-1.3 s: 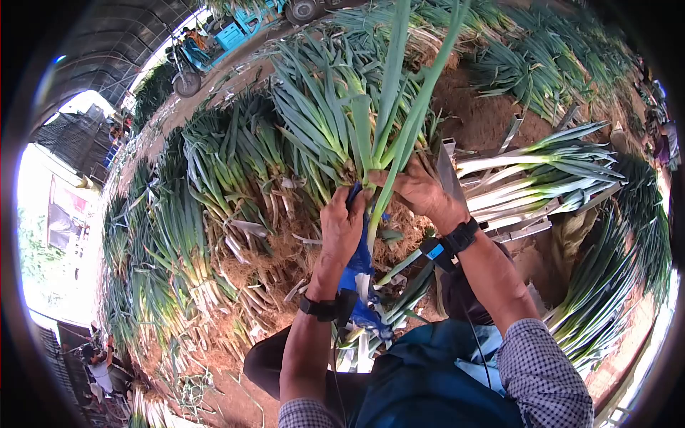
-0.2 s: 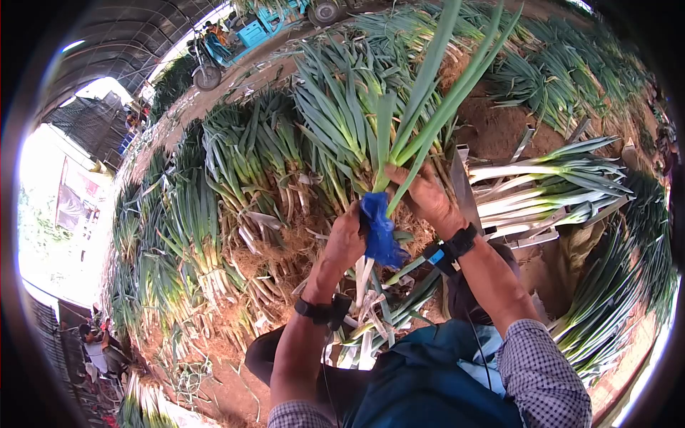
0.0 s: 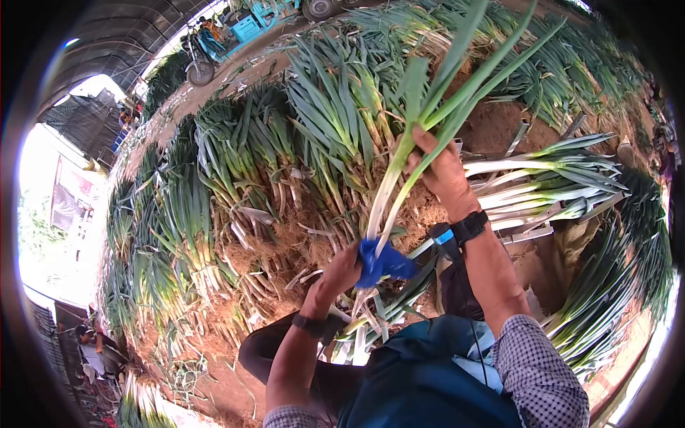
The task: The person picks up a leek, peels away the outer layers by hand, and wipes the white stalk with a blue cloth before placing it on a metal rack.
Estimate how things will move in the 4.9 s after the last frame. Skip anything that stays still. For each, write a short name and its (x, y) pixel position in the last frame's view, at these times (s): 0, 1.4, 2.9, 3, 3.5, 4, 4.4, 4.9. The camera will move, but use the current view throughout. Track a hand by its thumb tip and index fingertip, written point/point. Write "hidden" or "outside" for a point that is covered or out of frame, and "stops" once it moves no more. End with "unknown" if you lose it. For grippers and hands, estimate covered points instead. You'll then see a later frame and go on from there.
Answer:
pair of peeled leeks: (398, 171) (414, 159) (434, 170) (435, 163) (445, 158) (383, 215) (397, 191) (421, 175)
blue cloth: (382, 262) (362, 253) (358, 288) (338, 268) (404, 262) (376, 166) (408, 149) (452, 134)
left hand: (359, 256)/(364, 246) (356, 242)/(345, 214) (345, 260)/(351, 257) (314, 235)/(321, 228) (400, 260)/(404, 258) (352, 135)/(361, 128) (374, 259)/(383, 257) (389, 283)/(392, 282)
right hand: (419, 125)/(412, 129) (441, 123)/(441, 132) (439, 121)/(438, 125) (437, 121)/(433, 121) (460, 107)/(460, 114) (393, 166)/(378, 147) (429, 132)/(416, 124) (468, 138)/(455, 126)

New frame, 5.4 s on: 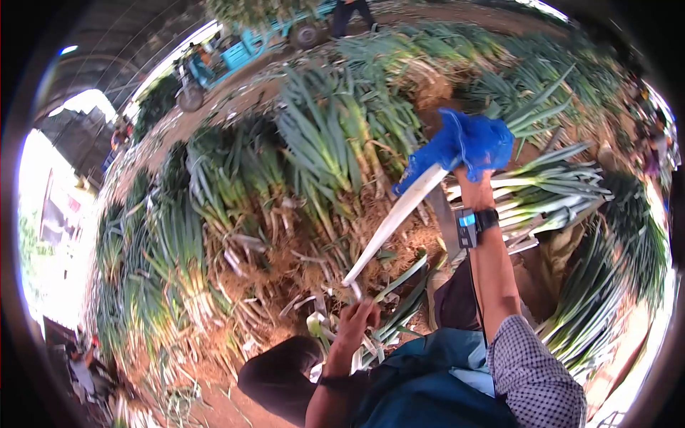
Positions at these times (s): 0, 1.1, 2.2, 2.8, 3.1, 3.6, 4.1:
pair of peeled leeks: (433, 174) (292, 254) (234, 293) (221, 314) (167, 274) (237, 316) (241, 316)
blue cloth: (467, 144) (364, 243) (358, 219) (351, 280) (233, 314) (301, 292) (321, 322)
left hand: (368, 302)/(376, 311) (223, 277)/(234, 265) (168, 262)/(196, 261) (144, 269)/(181, 273) (168, 254)/(206, 252) (158, 250)/(191, 250) (186, 269)/(203, 218)
right hand: (454, 158)/(451, 149) (374, 230)/(346, 240) (346, 189)/(348, 171) (349, 268)/(344, 260) (224, 301)/(207, 270) (297, 281)/(281, 256) (317, 314)/(295, 295)

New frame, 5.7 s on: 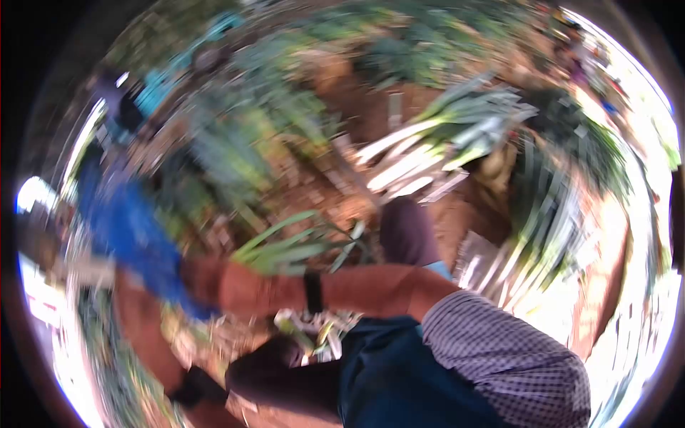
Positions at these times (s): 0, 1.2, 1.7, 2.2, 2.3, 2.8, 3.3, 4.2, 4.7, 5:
pair of peeled leeks: (241, 259) (157, 347) (208, 218) (420, 199) (451, 216) (583, 233) hidden hidden hidden hidden
blue cloth: (134, 235) (193, 281) stops
bunch of loose leek leaves: (326, 326) (326, 326) (326, 326) (326, 326) (326, 326) (326, 326) (326, 326) (319, 278) (320, 297) (324, 307)
left hand: (142, 274)/(129, 251) (96, 323)/(100, 303) (265, 261)/(243, 234) (347, 216)/(353, 189) (392, 207)/(410, 185) (332, 162)/(320, 137) (279, 281)/(278, 280) (311, 294)/(310, 296) (320, 320)/(294, 330) (331, 324)/(303, 330)
right hand: (216, 301)/(192, 281) (166, 337)/(148, 307) (159, 196)/(162, 190) (467, 261)/(474, 224) (483, 250)/(504, 207) (578, 244)/(587, 236) (328, 179)/(325, 174) (338, 288)/(338, 288) (342, 247)/(340, 232) (363, 287)/(350, 264)

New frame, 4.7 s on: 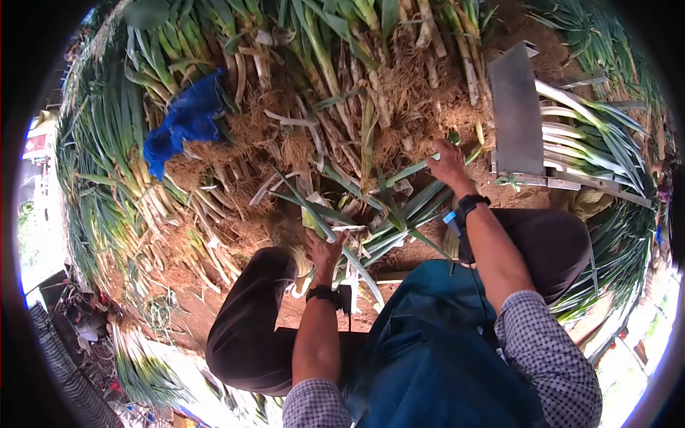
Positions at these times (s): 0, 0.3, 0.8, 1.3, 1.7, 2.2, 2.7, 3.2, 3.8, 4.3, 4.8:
bunch of loose leek leaves: (375, 223) (367, 229) (348, 206) (349, 197) (397, 225) hidden hidden hidden hidden hidden hidden
white leek skin scraps: hidden hidden (301, 193) (301, 193) (301, 193) (301, 193) (301, 193) (285, 185) (323, 239) (225, 238) (271, 226)
left hand: (347, 234)/(306, 228) (359, 246)/(317, 233) (351, 230)/(332, 231) (391, 231)/(386, 226) (367, 211)/(351, 184) (131, 309)/(101, 292) (155, 263)/(141, 246) (161, 276)/(140, 258) (182, 273)/(159, 252) (196, 262)/(176, 236) (201, 277)/(180, 246)
right hand: (428, 162)/(434, 141) (421, 223)/(421, 185) (385, 182)/(383, 168) (355, 226)/(362, 228) (393, 234)/(400, 227) unknown

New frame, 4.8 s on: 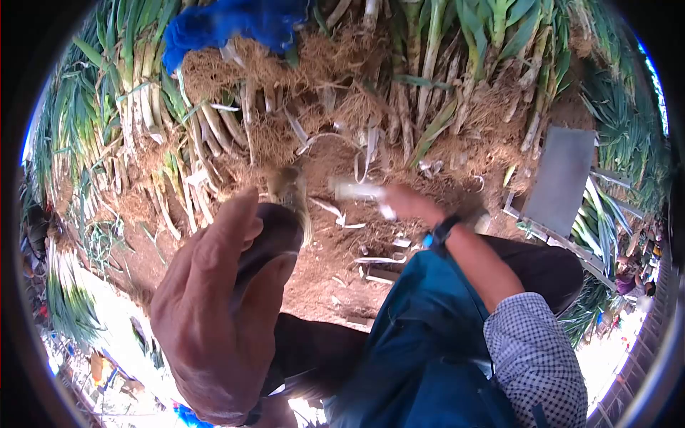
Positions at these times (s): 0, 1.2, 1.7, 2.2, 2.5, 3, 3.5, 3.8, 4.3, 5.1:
white leek skin scraps: (353, 198) (365, 247) hidden hidden hidden hidden hidden hidden hidden hidden
leek with broad leaves: hidden hidden hidden hidden hidden (506, 32) (506, 32) (489, 28) (431, 40) (466, 44)
unpeeled leek: hidden hidden hidden hidden hidden hidden (520, 46) (515, 37) (468, 27) (543, 64)
left hand: (262, 261)/(246, 191) (279, 260)/(252, 194) (346, 269)/(330, 210) outside (603, 312)/(616, 280) (561, 184)/(555, 158) (505, 141)/(501, 93) (467, 178)/(479, 119) (474, 179)/(479, 131) (492, 143)/(493, 156)
right hand: (383, 197)/(383, 199) (382, 250)/(376, 236) unknown

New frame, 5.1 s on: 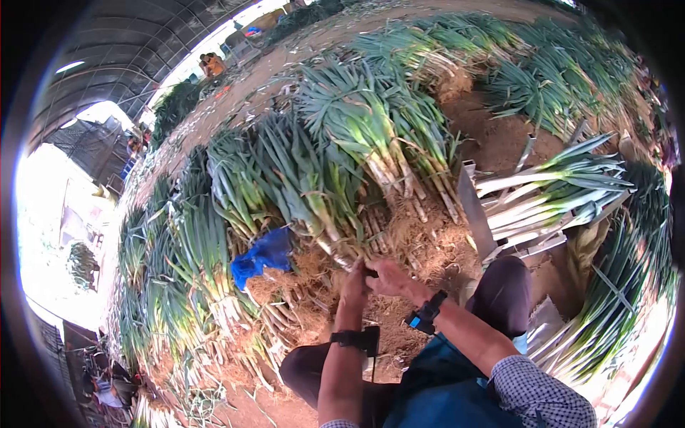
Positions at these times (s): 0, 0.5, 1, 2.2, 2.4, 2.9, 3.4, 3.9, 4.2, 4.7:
leek with broad leaves: (319, 238) (311, 244) (299, 255) (348, 248) (360, 247) (370, 242) (352, 241) (366, 251) (366, 231) (404, 229)
unpeeled leek: (330, 225) (337, 212) (341, 224) hidden hidden hidden hidden hidden hidden hidden
long outer leek leaf: hidden hidden hidden hidden hidden (374, 204) (427, 171) (456, 235) stops
left hand: (359, 260)/(370, 263) (351, 298)/(356, 295) (348, 310)/(345, 316) (381, 321)/(368, 316) (383, 325)/(369, 317) (389, 319)/(381, 309) (378, 319)/(378, 315) (385, 360)/(371, 348) (369, 292)/(351, 280) (411, 254)/(415, 240)
right hand: (366, 276)/(364, 266) (376, 253)/(377, 257) (338, 256)/(344, 263) (349, 264)/(356, 257) (361, 256)/(367, 251) (368, 254)/(375, 248) (401, 229)/(406, 225) (354, 229)/(356, 235) (359, 222)/(355, 211) (407, 211)/(400, 207)

